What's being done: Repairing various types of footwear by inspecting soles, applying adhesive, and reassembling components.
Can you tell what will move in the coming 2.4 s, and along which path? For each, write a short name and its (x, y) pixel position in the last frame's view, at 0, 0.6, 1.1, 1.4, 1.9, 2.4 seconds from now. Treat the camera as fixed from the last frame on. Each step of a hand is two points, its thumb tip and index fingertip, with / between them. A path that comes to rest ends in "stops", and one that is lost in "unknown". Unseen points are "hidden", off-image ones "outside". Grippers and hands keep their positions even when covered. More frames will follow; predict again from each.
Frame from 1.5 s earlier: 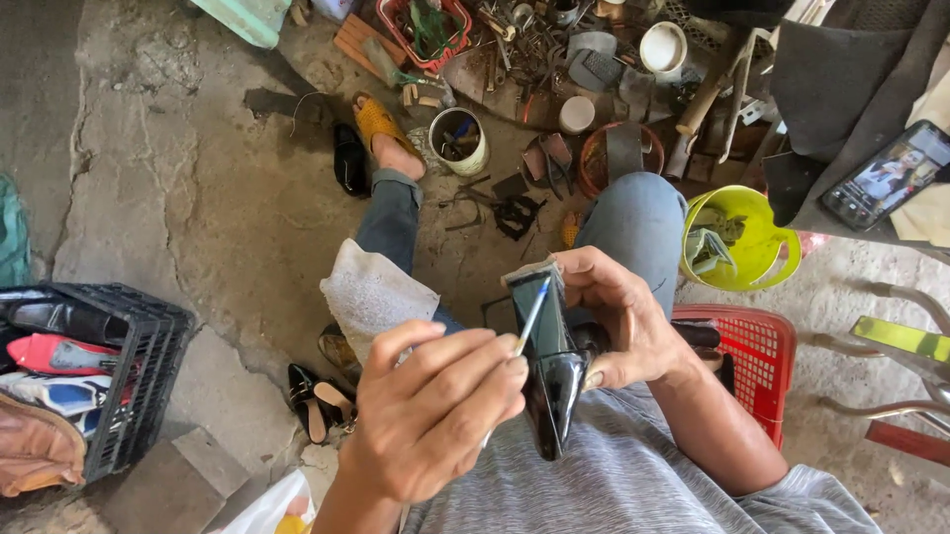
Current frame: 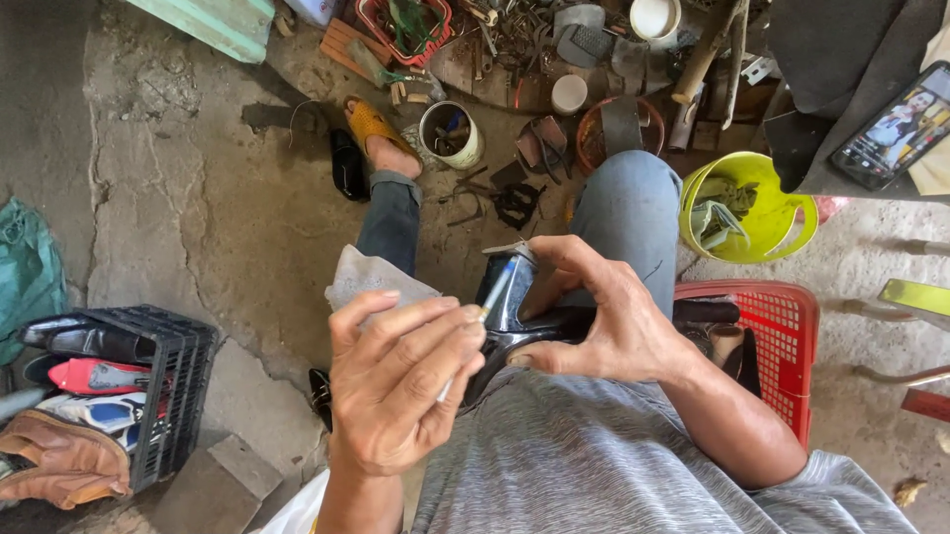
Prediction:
black patent high-heeled shoe: (522, 331) (549, 340) (614, 325) (617, 304) (601, 308) (607, 302)
thin pen with blue tip: (485, 309) (473, 314) (449, 331) (503, 312) (523, 291) (535, 312)
left hand: (478, 353)/(483, 336) (480, 364)/(480, 344) (446, 386)/(451, 362) (511, 372)/(503, 357) (520, 350)/(533, 325) (535, 367)/(547, 343)
right hand: (516, 360)/(523, 254) (586, 363)/(544, 257) (609, 302)/(544, 252) (632, 271)/(543, 238) (598, 292)/(560, 242) (672, 328)/(563, 226)

